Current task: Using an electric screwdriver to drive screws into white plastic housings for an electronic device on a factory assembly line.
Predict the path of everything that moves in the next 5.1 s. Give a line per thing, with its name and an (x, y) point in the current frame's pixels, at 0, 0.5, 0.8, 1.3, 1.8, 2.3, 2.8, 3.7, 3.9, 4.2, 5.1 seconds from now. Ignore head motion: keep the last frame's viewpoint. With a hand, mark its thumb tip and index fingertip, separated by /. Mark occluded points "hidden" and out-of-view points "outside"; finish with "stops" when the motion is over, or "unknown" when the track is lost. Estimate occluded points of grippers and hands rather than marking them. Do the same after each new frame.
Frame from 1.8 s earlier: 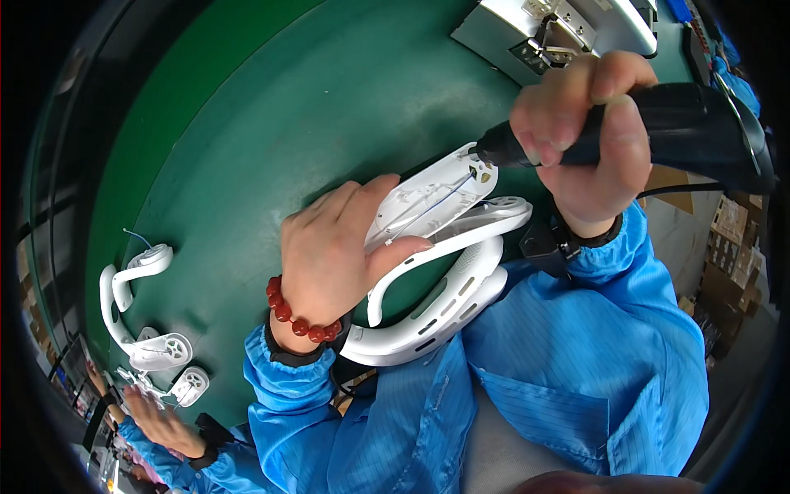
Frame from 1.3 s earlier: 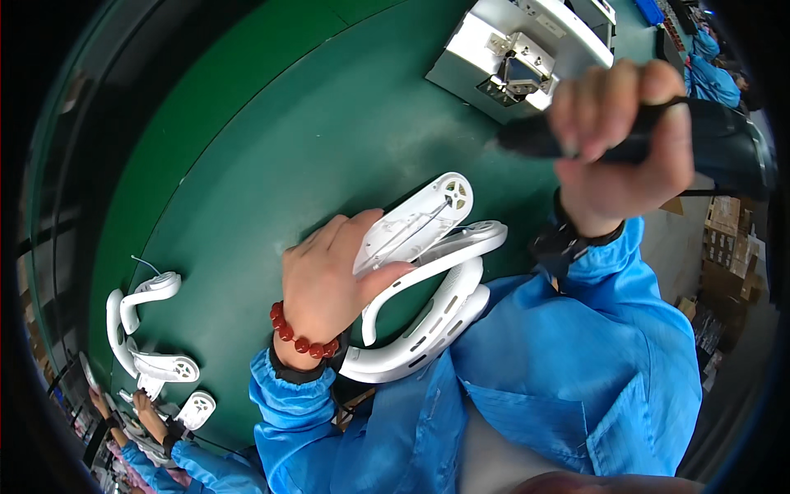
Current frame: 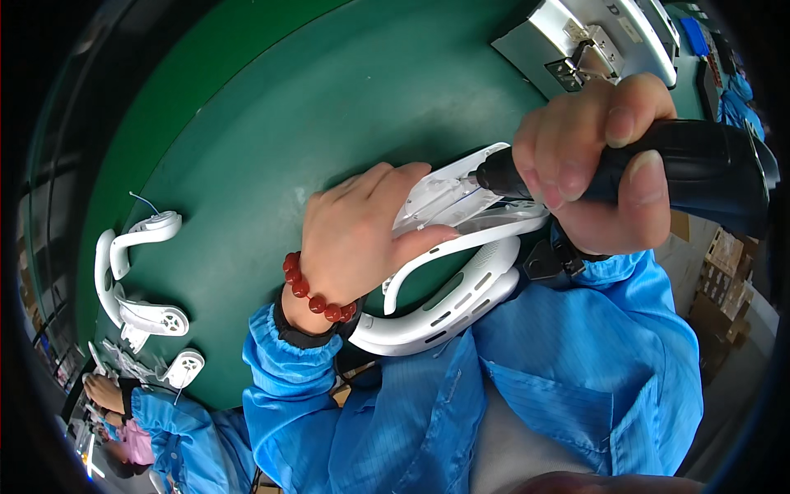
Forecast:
black electric screwdriver: (642, 167) (633, 160) (646, 172) (707, 100) (705, 94) (661, 183) (652, 198) (720, 103) (717, 98) (718, 102) (711, 99)
white curved plastic housing: (438, 198) (437, 196) (439, 194) (460, 189) (458, 189) (453, 193) (455, 192) outside outside stops
white curved plastic housing: (454, 241) (454, 241) (454, 241) (454, 241) (454, 241) (454, 241) (454, 241) (454, 241) (454, 241) (453, 197) (436, 193)
left hand: (444, 237)/(419, 171) (441, 233)/(421, 170) (438, 235)/(418, 173) (434, 234)/(415, 175) (435, 233)/(415, 177) (431, 232)/(415, 174) (434, 231)/(419, 174) (308, 38)/outside (430, 236)/(424, 168) (398, 244)/(408, 234) (440, 238)/(410, 168)
right hand: (664, 180)/(625, 117) (622, 171)/(588, 123) (613, 202)/(582, 129) (740, 101)/(725, 77) (731, 88)/(715, 67) (710, 197)/(683, 162) (661, 225)/(639, 178) unknown

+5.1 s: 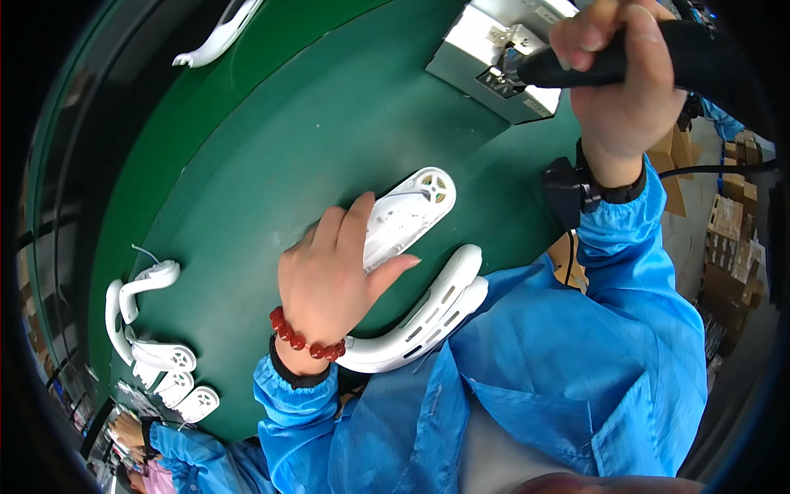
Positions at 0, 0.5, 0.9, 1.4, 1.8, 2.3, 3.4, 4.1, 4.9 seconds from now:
black electric screwdriver: (642, 56) (542, 107) (526, 91) (527, 93) (534, 77) (541, 71) (551, 139) (567, 133) (580, 149)
white curved plastic housing: (397, 220) (402, 222) (400, 221) (406, 224) (404, 226) (407, 235) (402, 245) (413, 230) (413, 230)
left hand: (407, 262)/(368, 200) (406, 261)/(369, 199) (405, 262)/(368, 199) (409, 266)/(375, 205) (404, 265)/(374, 206) (409, 276)/(380, 210) (371, 239)/(369, 234) (392, 235)/(381, 212) (386, 237)/(377, 221)
right hand: (654, 12)/(625, 25) (541, 90)/(496, 73) (519, 78)/(476, 67) (497, 85)/(474, 77) (513, 71)/(482, 55) (500, 63)/(474, 55) (618, 118)/(552, 93) (591, 126)/(543, 94) (581, 156)/(533, 114)

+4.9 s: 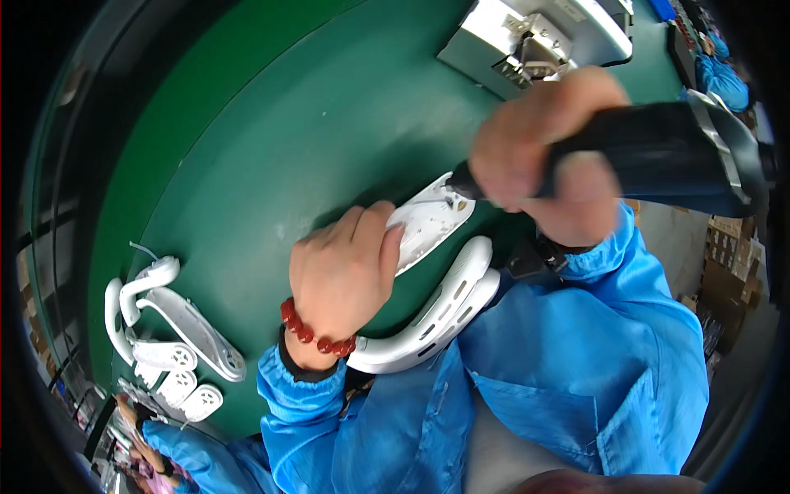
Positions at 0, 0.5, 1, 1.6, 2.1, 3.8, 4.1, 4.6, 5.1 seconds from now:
black electric screwdriver: (611, 154) (667, 58) (657, 47) (541, 202) (536, 201) (554, 209) (548, 199) (531, 187) (683, 134)
left hand: (394, 229)/(385, 213) (385, 229)/(381, 213) (381, 221)/(379, 213) (383, 217)/(380, 216) (382, 220)/(379, 216) (410, 242)/(391, 210) (409, 244)/(390, 211) (414, 247)/(390, 211) (406, 236)/(385, 208)
right hand: (612, 162)/(565, 114) (705, 43)/(678, 17) (688, 17)/(656, 13) (581, 245)/(535, 165) (579, 235)/(525, 158) (596, 242)/(541, 156) (582, 228)/(527, 149) (528, 217)/(495, 144) (749, 148)/(725, 109)

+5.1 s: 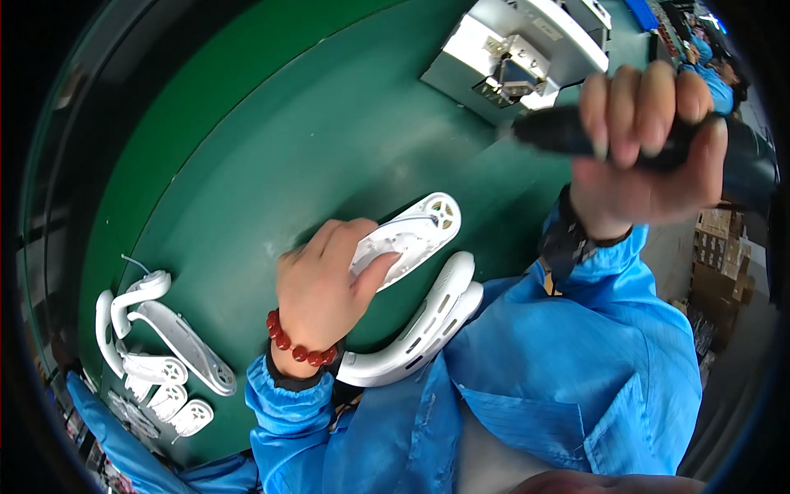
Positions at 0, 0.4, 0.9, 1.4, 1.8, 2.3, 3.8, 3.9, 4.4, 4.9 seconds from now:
black electric screwdriver: (648, 142) (651, 67) (621, 61) (568, 224) (559, 228) (555, 244) (663, 83) (668, 76) (647, 55) (616, 80)
white curved plastic housing: (401, 243) (400, 244) (399, 246) (400, 244) (399, 246) (394, 249) (255, 96) (248, 52) (221, 34) (221, 34)
white curved plastic housing: (420, 327) (420, 327) (420, 327) (420, 327) (420, 327) (420, 327) (420, 327) (420, 327) (429, 305) (406, 235)
left hand: (389, 256)/(369, 230) (366, 247)/(365, 232) (359, 242)/(364, 233) (360, 236)/(365, 229) (361, 237)/(366, 231) (366, 230)/(366, 229) (221, 100)/(218, 86) (240, 84)/(221, 59) (406, 351)/(405, 316) (364, 239)/(367, 229)
right hand: (717, 145)/(689, 111) (670, 44)/(644, 33) (653, 37)/(624, 24) (609, 253)/(573, 202) (583, 267)/(556, 212) (596, 280)/(566, 226) (711, 73)/(683, 49) (689, 42)/(664, 34) (650, 26)/(631, 20) (633, 56)/(587, 26)

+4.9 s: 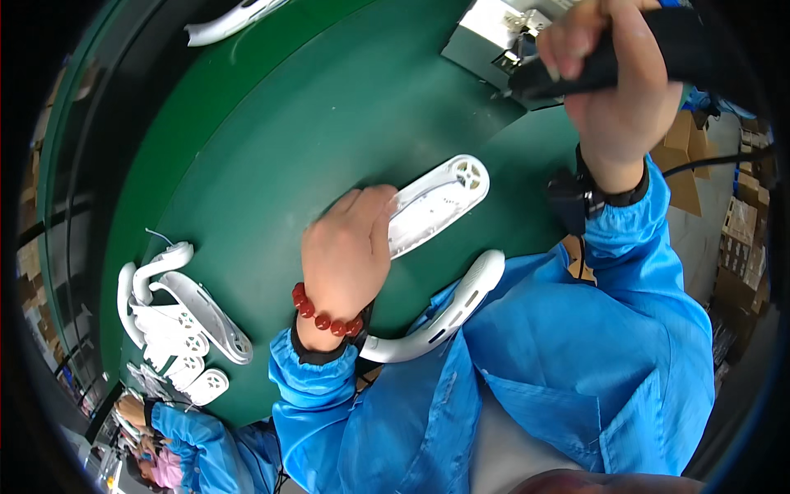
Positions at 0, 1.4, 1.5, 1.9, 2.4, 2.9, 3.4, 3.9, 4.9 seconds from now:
black electric screwdriver: (630, 52) (601, 92) (655, 73) (639, 22) (618, 79) (584, 163) (587, 178) (650, 42) (566, 154)
right hand: (645, 28)/outside (609, 93)/(560, 73) (721, 70)/(688, 40) outside (645, 50)/(607, 28) (613, 184)/(578, 139) (578, 212)/(562, 163) (698, 28)/(665, 3) (647, 154)/(592, 115)

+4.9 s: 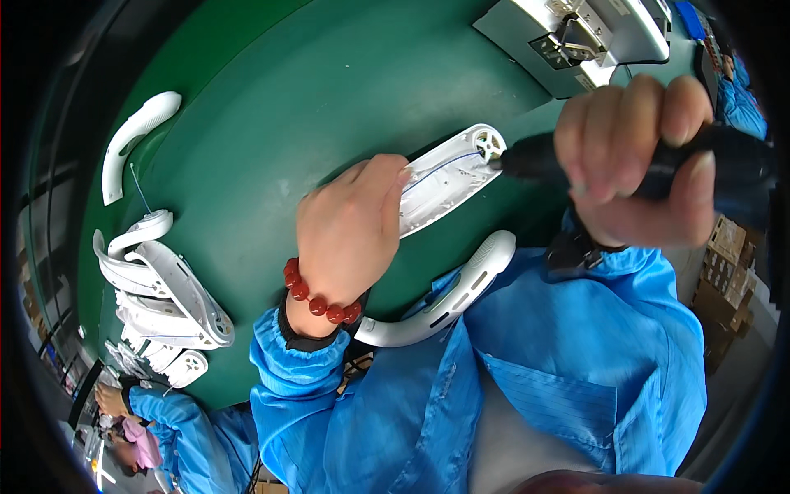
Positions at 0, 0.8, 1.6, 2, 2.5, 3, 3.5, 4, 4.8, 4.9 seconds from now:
black electric screwdriver: (642, 163) (623, 173) (702, 66) (685, 44) (677, 93) (630, 112) (589, 80) (607, 80) (647, 168) (649, 171)
white curved plastic housing: (438, 183) (428, 186) outside outside outside hidden hidden hidden hidden hidden
white curved plastic housing: (449, 304) (449, 304) (454, 253) (426, 249) stops
white curved plastic housing: (126, 138) (126, 138) (126, 138) (126, 138) (251, 35) (407, 186) (400, 190) (425, 169) stops
left hand: (396, 174)/(396, 170) (396, 175)/(398, 169) (437, 304)/(445, 250) (403, 257)/(416, 208) (200, 121)/(198, 94) (396, 229)/(355, 192) (394, 235)/(353, 198) (364, 225)/(328, 189) (412, 198)/(407, 189) (413, 197)/(408, 188)
right hand: (713, 184)/(680, 134) (576, 213)/(561, 126) unknown

